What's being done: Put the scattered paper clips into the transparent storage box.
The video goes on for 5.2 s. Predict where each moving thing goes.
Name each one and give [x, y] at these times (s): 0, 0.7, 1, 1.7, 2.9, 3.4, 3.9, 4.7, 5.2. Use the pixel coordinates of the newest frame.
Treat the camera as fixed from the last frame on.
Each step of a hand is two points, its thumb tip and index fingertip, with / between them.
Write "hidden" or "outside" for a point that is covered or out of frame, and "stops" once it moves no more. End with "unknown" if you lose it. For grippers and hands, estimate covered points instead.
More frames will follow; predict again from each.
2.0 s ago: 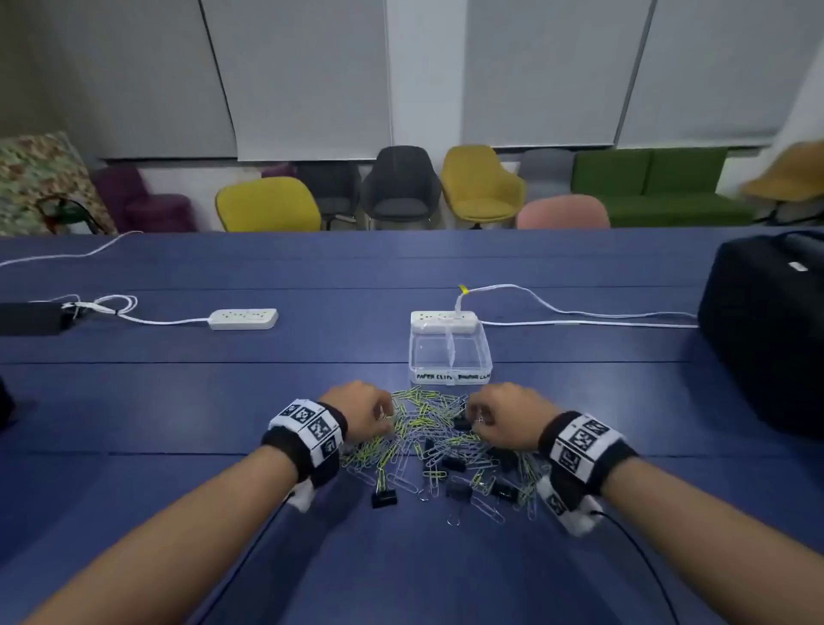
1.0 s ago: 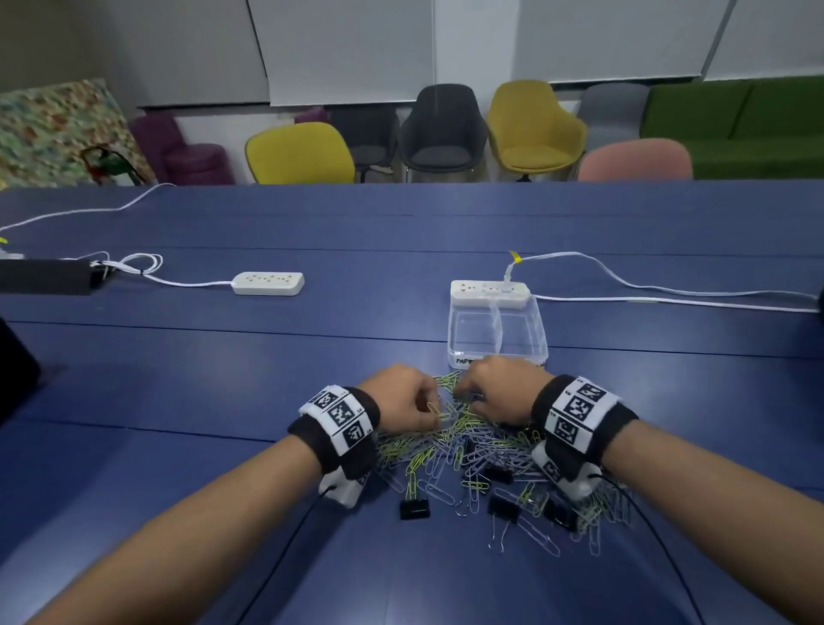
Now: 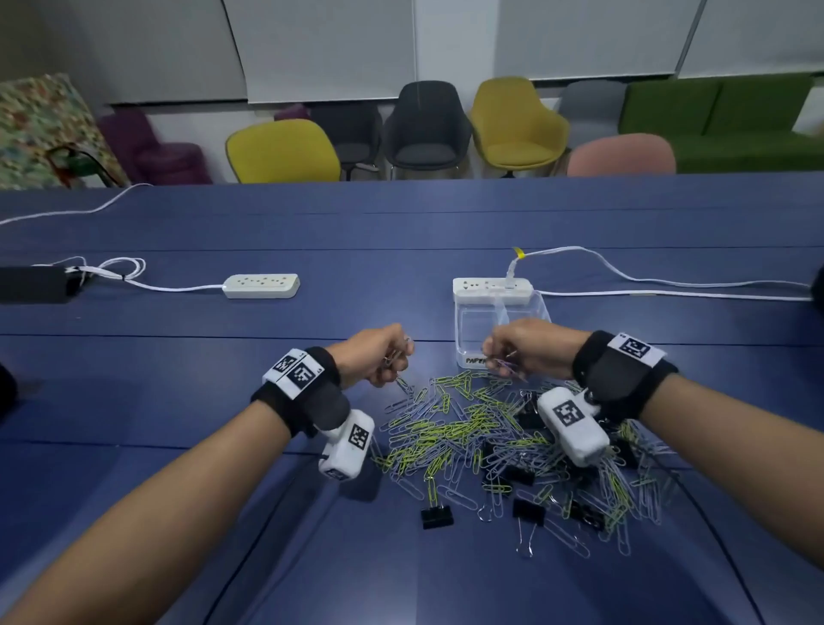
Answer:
small bunch of paper clips: [399, 357] [404, 376] hidden hidden hidden hidden hidden hidden hidden
small bunch of paper clips: [503, 362] hidden hidden [515, 357] hidden hidden [497, 305] [487, 321] [480, 331]
left hand: [406, 345]/[406, 352] [410, 366]/[402, 365] [404, 372]/[412, 366] [401, 400]/[400, 393] [419, 401]/[397, 397] [418, 401]/[405, 397] [426, 335]/[437, 335] [496, 290]/[497, 294] [411, 361]/[403, 359]
right hand: [494, 349]/[488, 359] [500, 369]/[489, 377] [500, 377]/[482, 373] [496, 343]/[502, 357] [465, 401]/[463, 385] [468, 383]/[471, 391] [503, 297]/[490, 308] [541, 233]/[512, 283] [496, 393]/[486, 382]

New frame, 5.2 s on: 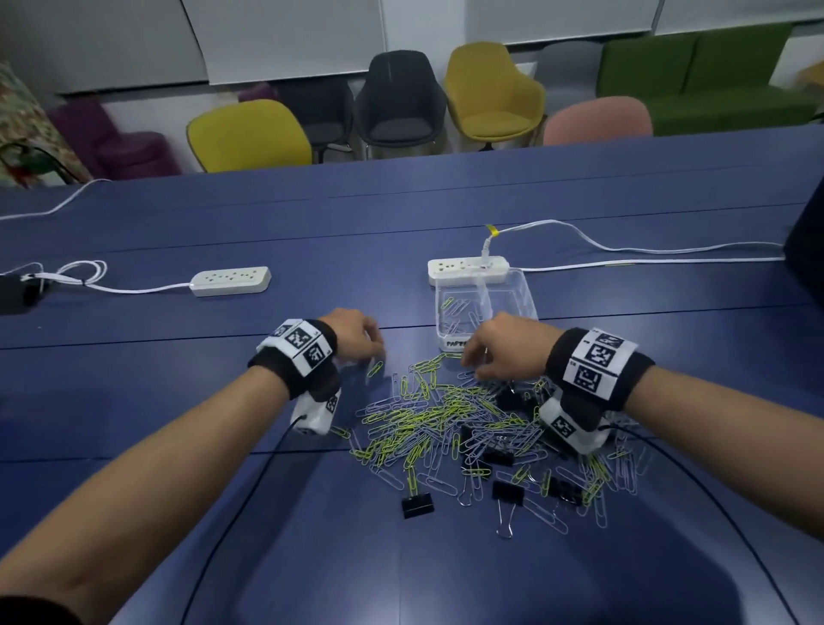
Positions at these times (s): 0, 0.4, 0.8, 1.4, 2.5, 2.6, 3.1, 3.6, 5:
bunch of green and silver paper clips: hidden hidden hidden [420, 346] hidden hidden [370, 382] hidden hidden
bunch of green paper clips: hidden hidden hidden [487, 351] hidden hidden [442, 357] [474, 300] hidden
left hand: [386, 350]/[380, 349] [441, 394]/[441, 373] [436, 406]/[439, 392] [420, 347]/[416, 349] [401, 411]/[388, 408] [402, 403]/[388, 403] [374, 366]/[354, 367] [409, 311]/[399, 313] [391, 352]/[392, 350]
right hand: [474, 377]/[464, 366] [480, 386]/[458, 377] [477, 384]/[471, 385] [473, 338]/[463, 338] [444, 404]/[447, 389] [444, 397]/[451, 392] [442, 350]/[457, 365] [471, 292]/[480, 298] [477, 343]/[468, 351]

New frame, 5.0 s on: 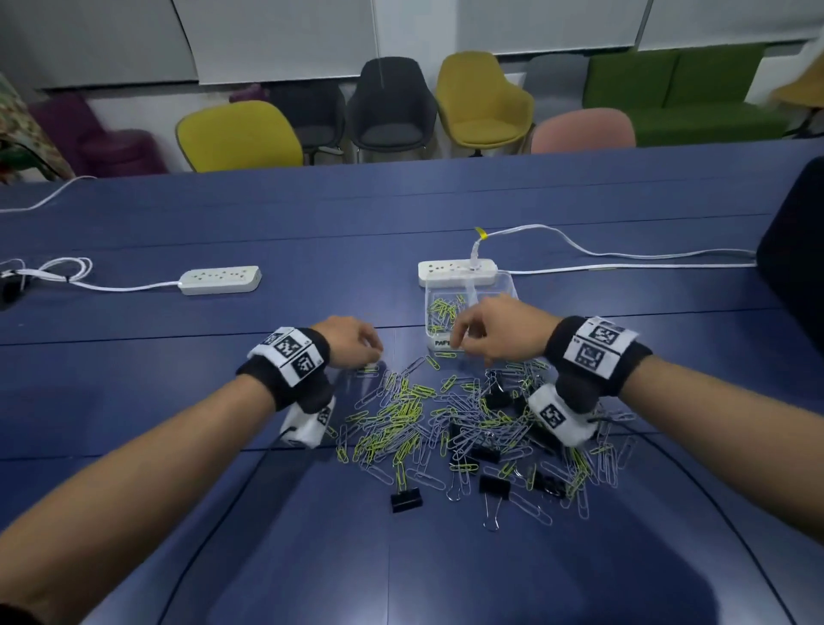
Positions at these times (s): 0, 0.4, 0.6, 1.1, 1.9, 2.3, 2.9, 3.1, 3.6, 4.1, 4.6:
bunch of green and silver paper clips: hidden hidden hidden hidden [397, 373] [394, 369] [354, 390] [341, 383] [357, 361] [373, 339] hidden
bunch of green and silver paper clips: hidden hidden hidden hidden [438, 359] [462, 352] [436, 360] [427, 362] [406, 369] [465, 306] hidden
left hand: [381, 351]/[383, 350] [400, 407]/[417, 400] [396, 411]/[398, 384] [399, 416]/[402, 401] [389, 375]/[399, 364] [389, 359]/[390, 364] [356, 360]/[354, 375] [365, 393]/[343, 400] [376, 432]/[362, 425] [388, 343]/[381, 355] [437, 297]/[428, 311]
right hand: [466, 342]/[457, 350] [450, 379]/[438, 380] [439, 395]/[408, 383] [448, 408]/[434, 391] [445, 366]/[432, 361] [452, 338]/[455, 348] [402, 397]/[405, 382] [410, 423]/[402, 393] [405, 374]/[417, 380] [463, 299]/[461, 309] [470, 292]/[471, 299]

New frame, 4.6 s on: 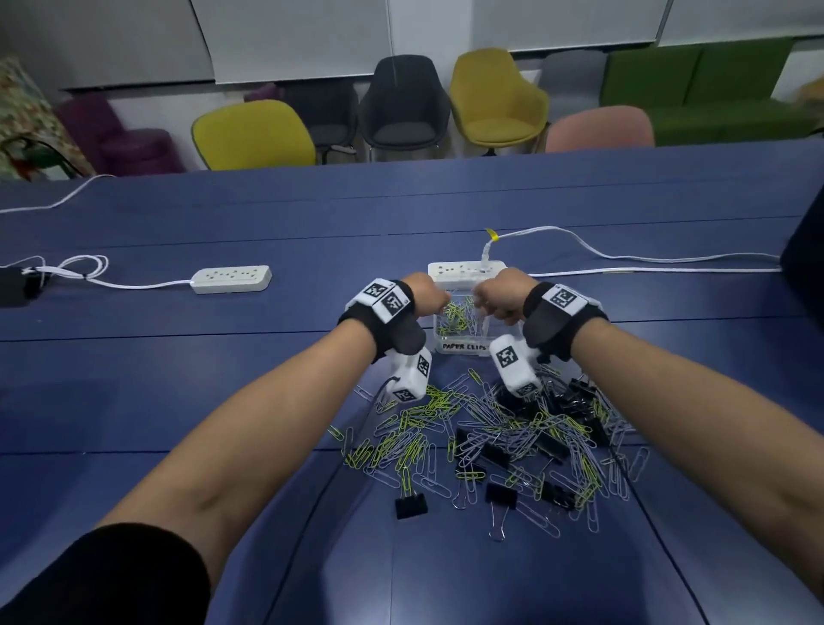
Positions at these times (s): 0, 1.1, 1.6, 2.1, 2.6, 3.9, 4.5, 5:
bunch of silver paper clips: hidden hidden hidden [473, 374] hidden hidden [457, 385] [472, 323]
bunch of green and silver paper clips: hidden hidden hidden hidden hidden [381, 396] [390, 367] [398, 342]
left hand: [446, 300]/[436, 313] [457, 386]/[472, 376] [453, 427]/[461, 409] [444, 436]/[447, 402] [435, 414]/[439, 411] [386, 372]/[382, 395] [407, 415]/[385, 420] [399, 328]/[393, 345]
right hand: [479, 295]/[480, 303] [513, 367]/[509, 366] [490, 391]/[491, 385] [484, 373]/[488, 368] [491, 345]/[492, 346] [465, 424]/[455, 404] [458, 399]/[470, 389] [461, 318]/[472, 316]

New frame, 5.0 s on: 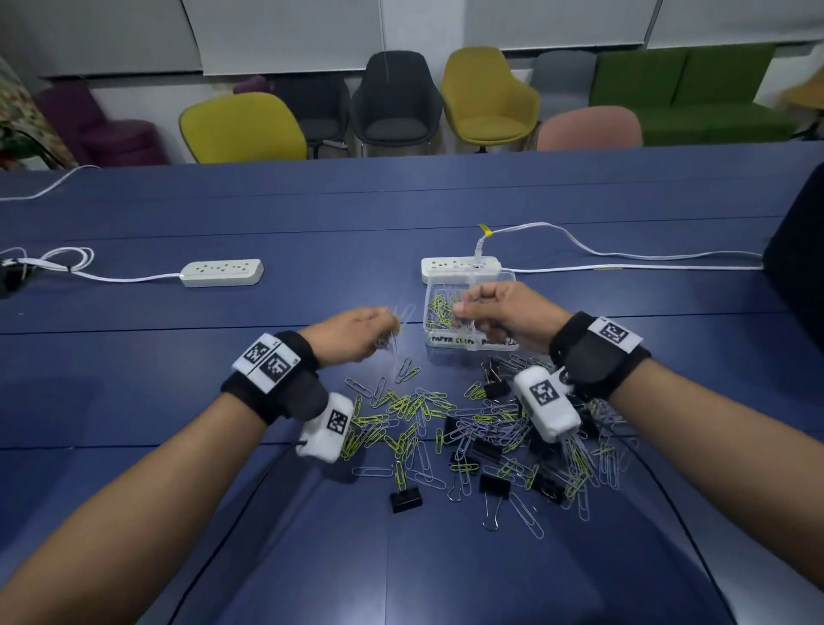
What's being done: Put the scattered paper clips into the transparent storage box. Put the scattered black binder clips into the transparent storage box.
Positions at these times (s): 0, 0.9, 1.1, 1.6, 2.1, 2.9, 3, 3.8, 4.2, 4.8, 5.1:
black binder clip: [496, 388] [496, 388] [496, 388] [496, 388] [490, 376] [402, 334] [403, 337] stops
black binder clip: hidden hidden hidden hidden [512, 363] [554, 336] stops
bunch of silver paper clips: [466, 316] [475, 288] hidden hidden hidden hidden hidden hidden hidden hidden hidden
bunch of green and silver paper clips: [393, 335] [439, 307] hidden hidden hidden hidden hidden hidden hidden hidden hidden
left hand: [394, 321]/[388, 338] [447, 284]/[443, 299] [441, 283]/[447, 290] [470, 341]/[479, 340] [495, 396]/[494, 368] [408, 349]/[403, 325] [408, 345]/[404, 320] [386, 404]/[374, 368] [417, 438]/[413, 399] [426, 403]/[425, 397] [413, 392]/[415, 391]
right hand: [455, 311]/[466, 309] [474, 235]/[468, 257] [475, 214]/[458, 253] [513, 344]/[519, 345] [506, 388]/[494, 364] [552, 348]/[565, 335] [555, 336]/[559, 332] [467, 374]/[469, 360] [453, 397]/[446, 385] [458, 363]/[450, 360] [469, 351]/[461, 355]

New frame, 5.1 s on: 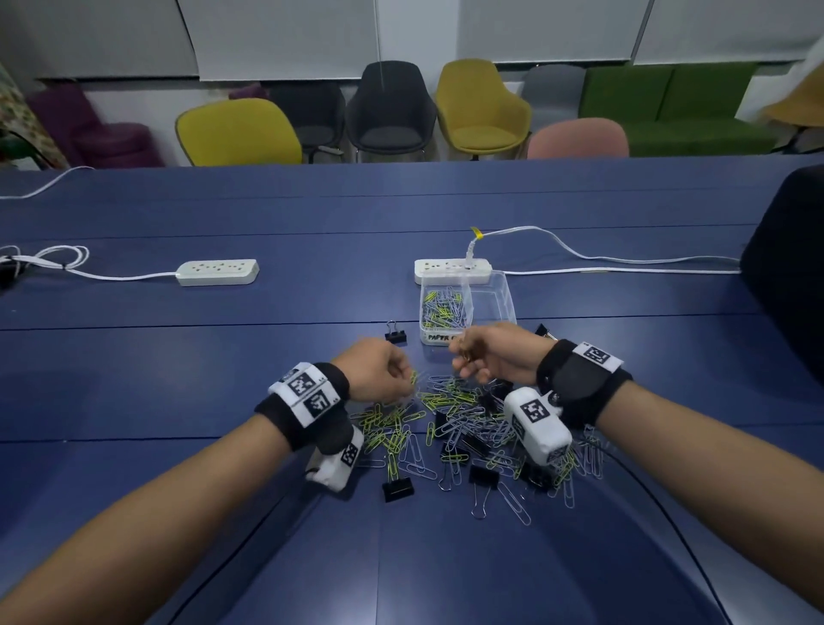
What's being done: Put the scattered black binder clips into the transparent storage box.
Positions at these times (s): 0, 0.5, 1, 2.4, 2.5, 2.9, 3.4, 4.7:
bunch of green and silver paper clips: [411, 381] [376, 353] [369, 351] hidden hidden hidden hidden hidden
small bunch of paper clips: [460, 348] [446, 337] hidden hidden hidden hidden hidden hidden
left hand: [407, 386]/[409, 385] [385, 334]/[389, 333] [386, 331]/[382, 345] [444, 260]/[451, 265] [440, 256]/[447, 266] [422, 265]/[431, 285] [356, 407]/[364, 400] [418, 417]/[411, 405]
right hand: [461, 347]/[454, 350] [460, 338]/[444, 341] [441, 391]/[442, 378] [481, 246]/[466, 273] [484, 247]/[467, 273] [452, 338]/[447, 331] [456, 382]/[435, 393] [462, 378]/[472, 379]

